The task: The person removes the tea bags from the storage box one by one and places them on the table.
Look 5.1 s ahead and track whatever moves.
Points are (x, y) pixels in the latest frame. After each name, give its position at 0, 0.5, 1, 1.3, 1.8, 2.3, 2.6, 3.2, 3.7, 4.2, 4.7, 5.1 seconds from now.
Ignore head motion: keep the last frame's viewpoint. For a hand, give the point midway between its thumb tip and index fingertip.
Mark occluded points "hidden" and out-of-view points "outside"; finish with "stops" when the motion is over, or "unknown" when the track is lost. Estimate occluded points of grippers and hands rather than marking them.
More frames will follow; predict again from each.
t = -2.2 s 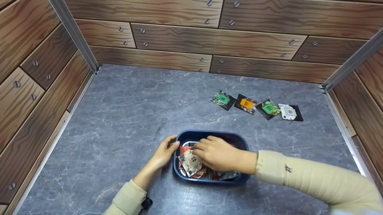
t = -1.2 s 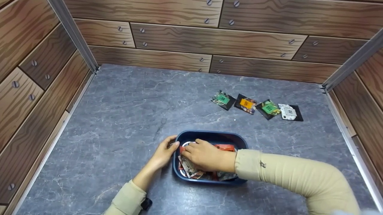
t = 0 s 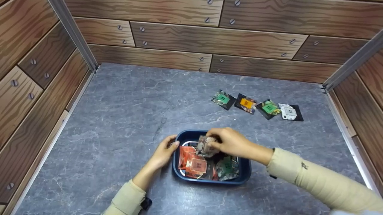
beige patterned tea bag: (208, 148) (225, 134) (253, 125) (270, 119) (298, 114) (316, 115) (319, 116) (311, 117) (312, 118) (312, 118) (309, 113) (313, 121)
right hand: (212, 144) (231, 132) (258, 121) (276, 115) (304, 111) (324, 115) (329, 117) (322, 119) (321, 123) (319, 123) (308, 110) (296, 106)

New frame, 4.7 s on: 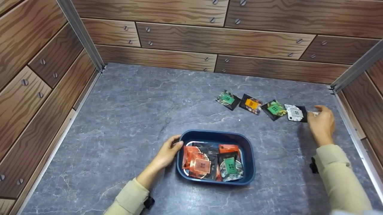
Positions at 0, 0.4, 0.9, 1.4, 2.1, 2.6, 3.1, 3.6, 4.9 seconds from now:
red and black tea bag with salmon label: (202, 165) (202, 165) (202, 165) (202, 165) (202, 165) (197, 171) (197, 173) (199, 172) (209, 139)
right hand: (315, 112) (303, 107) (271, 114) (241, 134) (214, 159) (201, 171) (201, 169) (202, 167) (214, 137)

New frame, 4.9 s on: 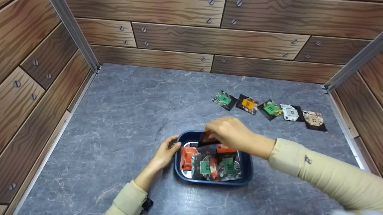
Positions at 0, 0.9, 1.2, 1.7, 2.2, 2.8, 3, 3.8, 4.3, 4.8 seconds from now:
red and black tea bag with salmon label: (207, 139) (228, 114) (228, 117) stops
green and grey tea bag: (229, 167) (229, 167) (229, 167) (229, 167) (229, 167) (229, 167) (229, 167) (229, 167) (229, 167) (229, 176)
right hand: (212, 137) (230, 111) (231, 112) (227, 111) (228, 112) (226, 112) (223, 116) (219, 141) (219, 157) (222, 167)

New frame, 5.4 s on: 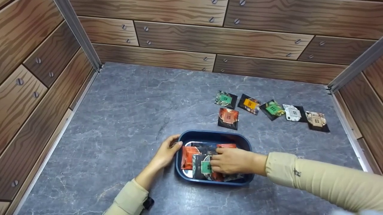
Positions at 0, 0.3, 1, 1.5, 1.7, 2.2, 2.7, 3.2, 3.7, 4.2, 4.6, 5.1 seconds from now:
green and grey tea bag: (232, 176) (232, 171) (229, 158) (236, 141) (247, 128) (265, 115) (253, 120) (250, 121) stops
right hand: (224, 168) (227, 162) (232, 150) (244, 141) (254, 129) (271, 119) (262, 123) (261, 126) (259, 126) (261, 112) (250, 116) (230, 131)

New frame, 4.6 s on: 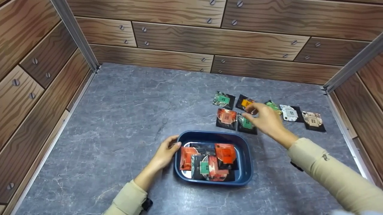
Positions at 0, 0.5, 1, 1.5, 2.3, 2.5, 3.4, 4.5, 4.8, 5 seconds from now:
bright orange-red and black tea bag: (226, 155) (226, 155) (226, 155) (225, 167) (224, 163) (224, 160) (231, 143) (281, 111) (283, 117) (280, 121)
right hand: (248, 116) (228, 131) (219, 153) (222, 162) (225, 159) (226, 156) (239, 142) (286, 115) (289, 114) (287, 117)

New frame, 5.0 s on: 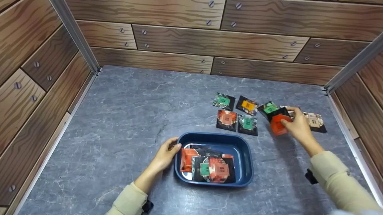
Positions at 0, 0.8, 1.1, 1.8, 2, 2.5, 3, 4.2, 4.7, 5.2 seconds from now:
bright orange-red and black tea bag: (279, 122) (270, 129) (269, 128) (267, 129) (270, 129) stops
right hand: (287, 118) (277, 125) (277, 125) (273, 123) (269, 121) (248, 126) (225, 146) (211, 176) (212, 175) (213, 172)

